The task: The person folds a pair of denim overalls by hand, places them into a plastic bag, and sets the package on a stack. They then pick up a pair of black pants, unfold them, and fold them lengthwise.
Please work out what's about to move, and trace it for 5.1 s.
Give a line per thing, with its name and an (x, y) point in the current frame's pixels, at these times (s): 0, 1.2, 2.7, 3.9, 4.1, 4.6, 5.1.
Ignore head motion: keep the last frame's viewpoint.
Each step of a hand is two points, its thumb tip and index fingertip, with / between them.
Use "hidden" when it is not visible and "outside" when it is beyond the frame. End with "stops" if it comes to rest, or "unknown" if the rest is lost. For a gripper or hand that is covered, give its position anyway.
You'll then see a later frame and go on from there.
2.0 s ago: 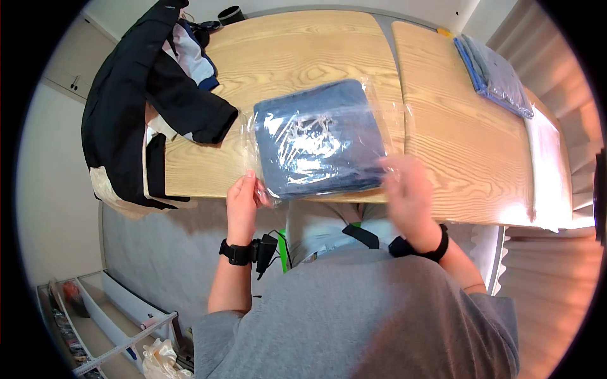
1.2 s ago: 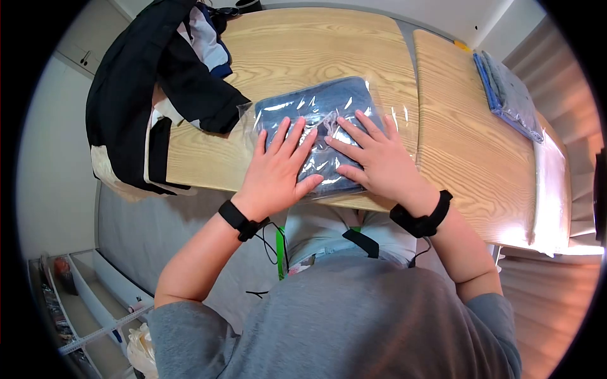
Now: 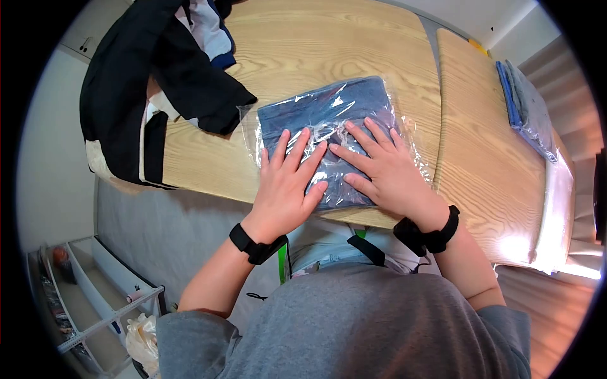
folded denim overalls in clear plastic bag: (327, 142) (341, 150) (322, 111) (361, 174) (361, 174) (365, 179) (368, 178)
left hand: (322, 181)/(322, 143) (292, 217)/(308, 185) (239, 124)/(234, 133) unknown
right hand: (349, 174)/(336, 144) (398, 193)/(398, 161) (388, 108)/(386, 94) (375, 214)/(368, 172) (376, 215)/(370, 171) (431, 171)/(443, 150) (418, 160)/(426, 171)

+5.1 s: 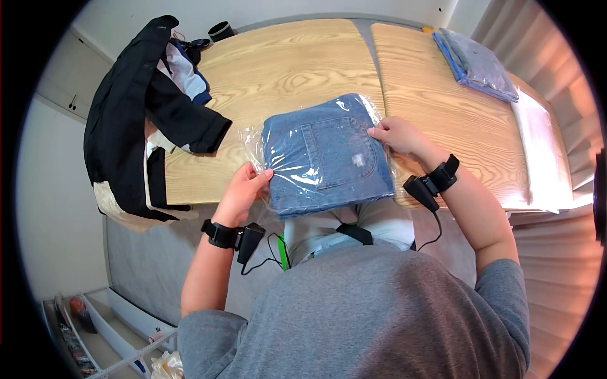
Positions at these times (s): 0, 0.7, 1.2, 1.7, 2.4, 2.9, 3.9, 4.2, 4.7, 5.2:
folded denim overalls in clear plastic bag: (325, 156) (331, 154) (332, 126) (326, 134) (360, 118) (499, 54) (485, 53) stops
left hand: (271, 169)/(269, 171) (282, 161)/(288, 155) (289, 141)/(301, 137) (284, 151)/(297, 151) (293, 154)/(310, 155) (341, 153)/(339, 151) (338, 154)/(338, 157) (273, 132)/(280, 129) (135, 142)/(131, 145) (133, 141)/(136, 141)
right hand: (366, 132)/(378, 140) (378, 134)/(385, 135) (389, 137)/(359, 139) (360, 133)/(345, 128) (407, 120)/(387, 112) (518, 60)/(511, 54) (488, 62)/(494, 60) (449, 69)/(446, 74) (338, 110)/(333, 114) (345, 104)/(339, 108)

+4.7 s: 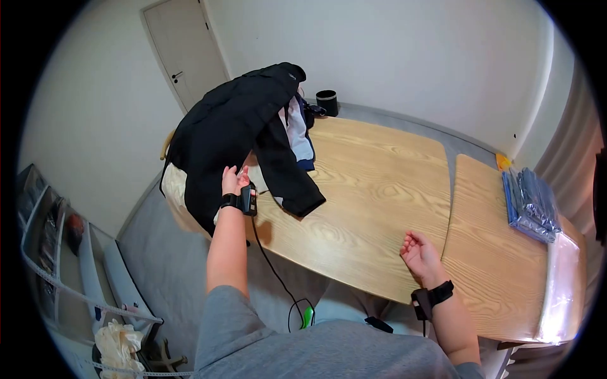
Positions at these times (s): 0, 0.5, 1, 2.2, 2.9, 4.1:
black pants: (220, 137) (220, 128) (228, 119) (344, 226) (342, 244) (377, 273)
left hand: (234, 163)/(227, 161) (228, 158)/(232, 161) (260, 123)/(262, 115) (289, 167)/(277, 166) (308, 181)/(313, 172) (387, 233)/(381, 219)
right hand: (413, 229)/(408, 231) (420, 226)/(414, 228) (416, 227)/(410, 230) (407, 236)/(390, 239) (418, 240)/(419, 229) (393, 227)/(389, 234)

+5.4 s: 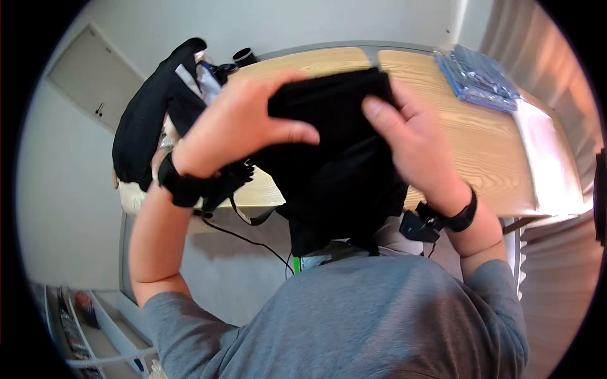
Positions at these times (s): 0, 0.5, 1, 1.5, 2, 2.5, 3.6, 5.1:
black pants: (337, 156) (539, 204) hidden hidden (596, 171) hidden (384, 158) (365, 148)

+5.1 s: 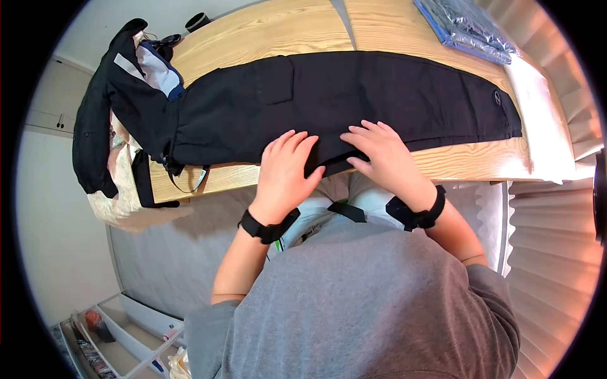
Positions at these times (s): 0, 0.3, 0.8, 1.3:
left hand: (317, 165)/(313, 137) (297, 169)/(308, 153) (290, 191)/(294, 140) (281, 178)/(292, 151)
right hand: (354, 153)/(350, 135) (356, 158)/(353, 140) (365, 170)/(350, 131) (381, 154)/(370, 138)

